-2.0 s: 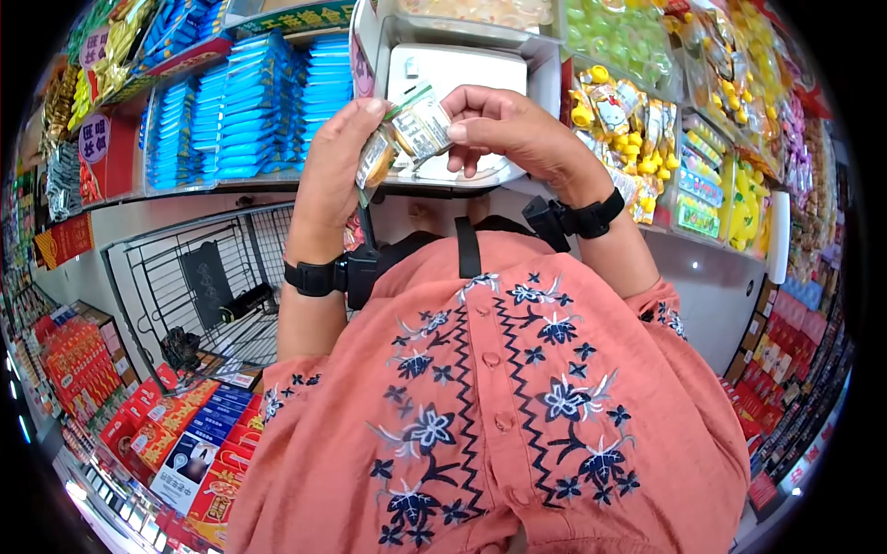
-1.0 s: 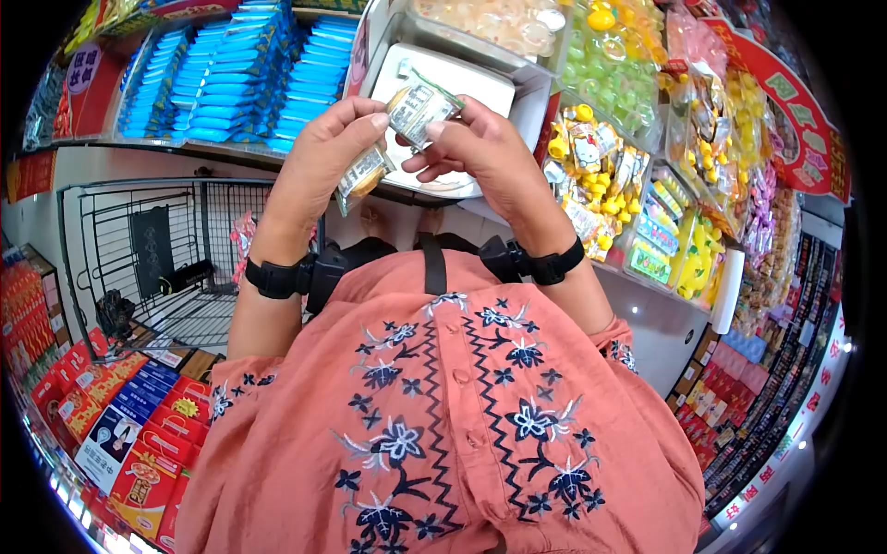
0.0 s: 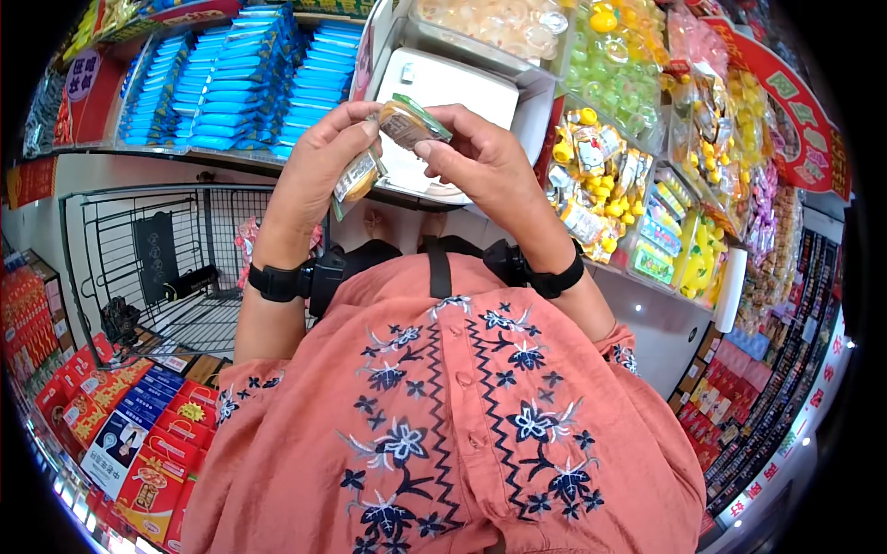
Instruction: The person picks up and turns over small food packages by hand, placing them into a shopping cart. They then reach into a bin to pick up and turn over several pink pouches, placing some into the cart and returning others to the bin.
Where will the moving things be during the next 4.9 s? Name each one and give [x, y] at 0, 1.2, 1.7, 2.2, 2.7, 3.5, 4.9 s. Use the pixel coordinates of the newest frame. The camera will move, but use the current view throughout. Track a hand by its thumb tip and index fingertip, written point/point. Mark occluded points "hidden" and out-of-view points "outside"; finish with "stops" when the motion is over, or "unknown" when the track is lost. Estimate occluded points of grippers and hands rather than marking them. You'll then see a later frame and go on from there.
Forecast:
round biscuit in clear green-edged wrapper: [358, 180] [358, 183] [358, 191] [352, 194] [356, 155] [378, 138] [425, 133]
round biscuit in clear green-edged wrapper: [410, 123] [411, 132] [412, 139] [406, 142] [417, 137] [416, 136] [455, 120]
left hand: [372, 123]/[383, 115] [370, 123]/[383, 124] [369, 134]/[382, 132] [365, 134]/[379, 131] [337, 126]/[357, 110] [361, 140]/[363, 107] [388, 137]/[392, 134]
right hand: [423, 150]/[417, 127] [442, 136]/[428, 129] [445, 146]/[428, 139] [435, 150]/[419, 142] [440, 140]/[427, 128] [406, 149]/[401, 132] [453, 127]/[439, 119]

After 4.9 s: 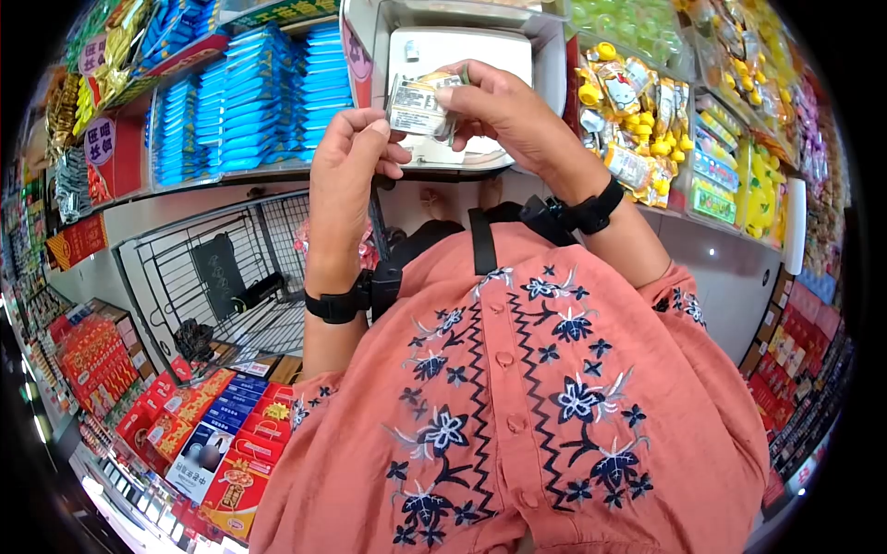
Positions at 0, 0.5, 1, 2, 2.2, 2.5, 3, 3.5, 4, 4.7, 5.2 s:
round biscuit in clear green-edged wrapper: [419, 107] [422, 102] [417, 98] [425, 88] [424, 96] [420, 107] [419, 122] [419, 130] [418, 134] [422, 132] [428, 129]
round biscuit in clear green-edged wrapper: [446, 86] [453, 120] [459, 92] [442, 124] [440, 132] hidden hidden hidden hidden hidden hidden
left hand: [382, 121]/[388, 117] [382, 118]/[390, 116] [377, 112]/[381, 109] [397, 121]/[387, 108] [378, 110]/[375, 99] [383, 113]/[384, 106] unknown
right hand: [442, 93]/[433, 89] [445, 87]/[434, 85] [456, 68]/[440, 80] [446, 74]/[430, 89] [444, 82]/[429, 96] [442, 93]/[422, 101] [439, 115]/[427, 120] [437, 126]/[426, 127] [436, 131]/[428, 133] [440, 131]/[429, 132] [445, 129]/[436, 131]

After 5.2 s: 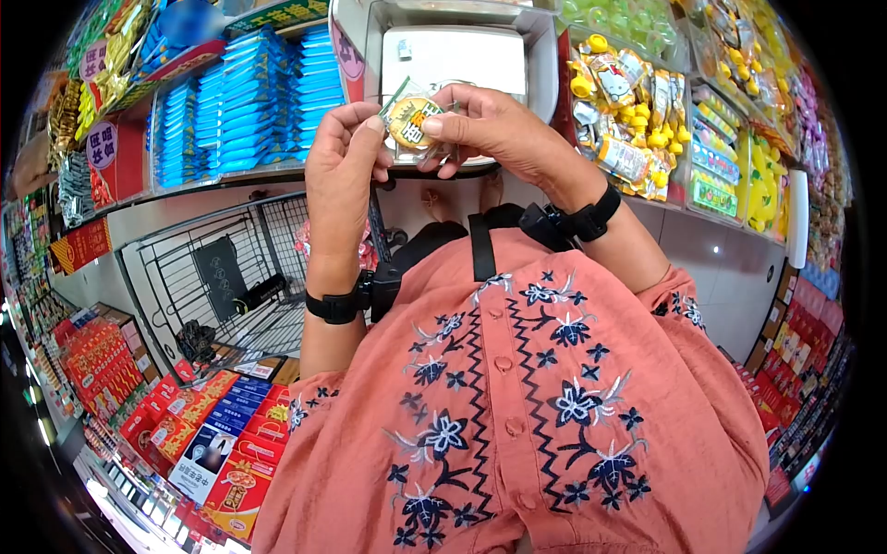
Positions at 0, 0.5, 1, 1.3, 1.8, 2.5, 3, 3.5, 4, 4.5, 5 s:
round biscuit in clear green-edged wrapper: [413, 122] [414, 118] [411, 117] [409, 115] [404, 116] [403, 121] [389, 118] [350, 133] [327, 147] [295, 166] [291, 176]
round biscuit in clear green-edged wrapper: hidden [425, 154] [419, 151] [419, 151] [419, 151] [419, 151] [419, 135] [385, 137] [363, 139] [352, 140] [354, 147]
left hand: [377, 119]/[380, 112] [376, 114]/[378, 106] [367, 112]/[377, 106] [374, 111]/[379, 104] [378, 110]/[379, 103] [367, 110]/[378, 105] [347, 114]/[359, 113] [310, 130]/[322, 126] [284, 145]/[299, 143] [256, 158]/[278, 148] [249, 164]/[274, 153]
right hand: [428, 120]/[422, 124] [440, 100]/[425, 117] [434, 100]/[424, 113] [433, 98]/[421, 112] [427, 101]/[419, 112] [427, 106]/[417, 117] [424, 86]/[408, 107] [386, 103]/[374, 117] [364, 110]/[353, 125] [366, 117]/[348, 123] [369, 124]/[351, 124]

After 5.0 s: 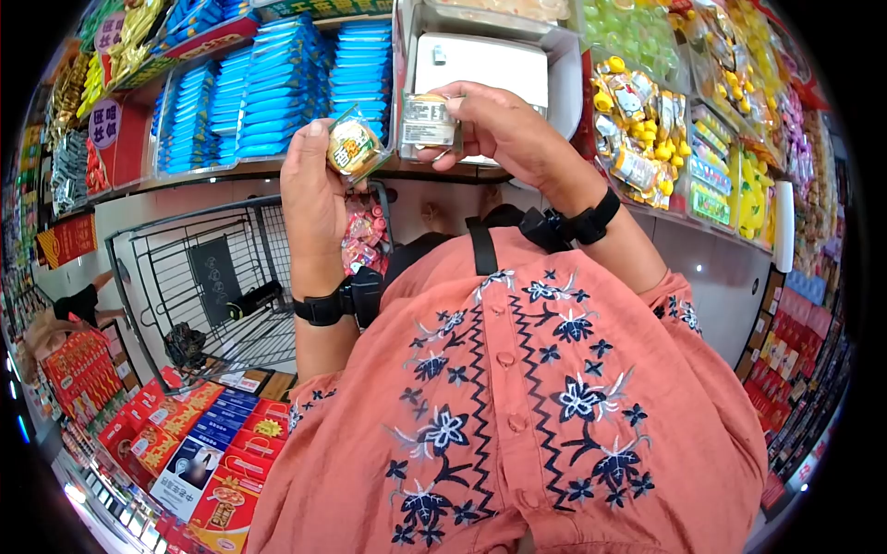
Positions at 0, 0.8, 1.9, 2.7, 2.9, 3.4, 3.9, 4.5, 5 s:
round biscuit in clear green-edged wrapper: [353, 145] [399, 195] [407, 195] [405, 188] [406, 186] [369, 174] [324, 189] [327, 219] hidden
round biscuit in clear green-edged wrapper: [428, 123] [424, 124] [423, 117] [416, 111] [417, 109] [389, 128] [330, 151] [322, 186] [401, 300]
tiny white sachet: [439, 54] [439, 54] [439, 54] [439, 54] [439, 54] [439, 54] [436, 57] [416, 132] [384, 274]
left hand: [311, 124]/[336, 120] [399, 129]/[406, 135] [414, 132]/[414, 132] [413, 125]/[406, 126] [413, 123]/[406, 125] [365, 118]/[372, 123] [306, 143]/[325, 149] [291, 186]/[321, 179] [353, 278]/[388, 251]
right hand: [452, 101]/[423, 102] [445, 103]/[418, 104] [444, 98]/[418, 100] [436, 92]/[410, 95] [436, 89]/[413, 94] [421, 126]/[409, 135] [436, 66]/[428, 46] [459, 49]/[456, 51] [418, 305]/[402, 297]

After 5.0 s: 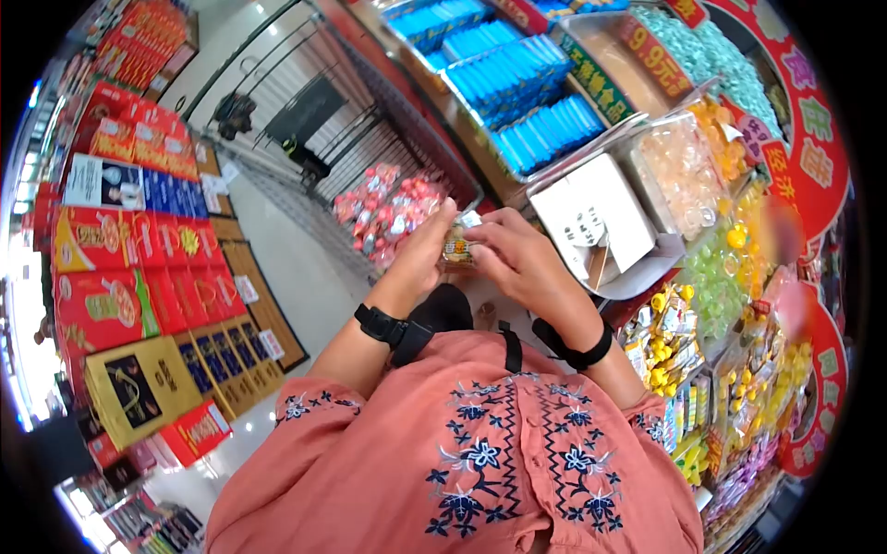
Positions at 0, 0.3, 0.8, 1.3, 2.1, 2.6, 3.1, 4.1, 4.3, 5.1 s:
round biscuit in clear green-edged wrapper: [457, 245] [404, 304] [253, 323] [191, 315] [163, 205] [157, 123] [181, 63] outside outside hidden
metal shopping cart: [346, 145] [346, 145] [346, 145] [346, 145] [346, 145] [315, 122] stops
left hand: [443, 202]/[474, 218] [387, 275]/[415, 275] [245, 305]/[266, 302] [177, 310]/[191, 305] [154, 197]/[164, 195] [152, 116]/[160, 116] [178, 57]/[184, 59] outside outside outside
right hand: [482, 251]/[476, 237] [412, 326]/[405, 315] [256, 325]/[248, 314] [184, 268]/[187, 260] [174, 104]/[178, 93] [197, 74]/[205, 71] [206, 58]/[212, 62] [218, 6]/[224, 9] [221, 11]/[224, 15] [209, 22]/[210, 28]

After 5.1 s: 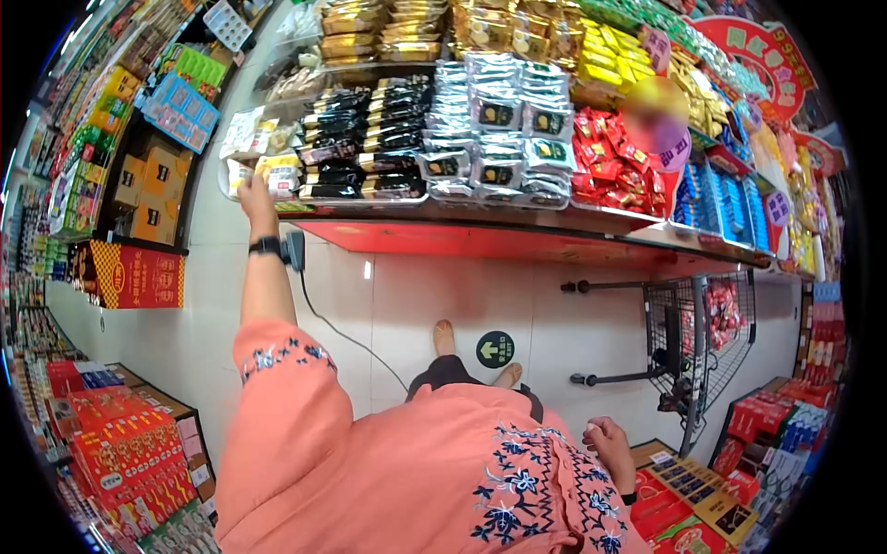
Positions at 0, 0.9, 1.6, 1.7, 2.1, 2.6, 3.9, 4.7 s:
metal shopping cart: [700, 337] [700, 337] [707, 336] [707, 338] [707, 332] [718, 334] [720, 324] [714, 330]
left hand: [259, 173]/[261, 176] [690, 425]/[702, 409] [703, 413]/[702, 407] [707, 411]/[704, 406] [708, 400]/[701, 401] [748, 392]/[747, 386] [752, 330]/[749, 322] [755, 341]/[753, 336]
right hand: [591, 427]/[589, 427] [657, 501]/[658, 496] [708, 471]/[708, 466] [715, 465]/[714, 459] [730, 439]/[728, 434] [769, 416]/[766, 412] [804, 313]/[801, 312] [798, 263]/[796, 259]

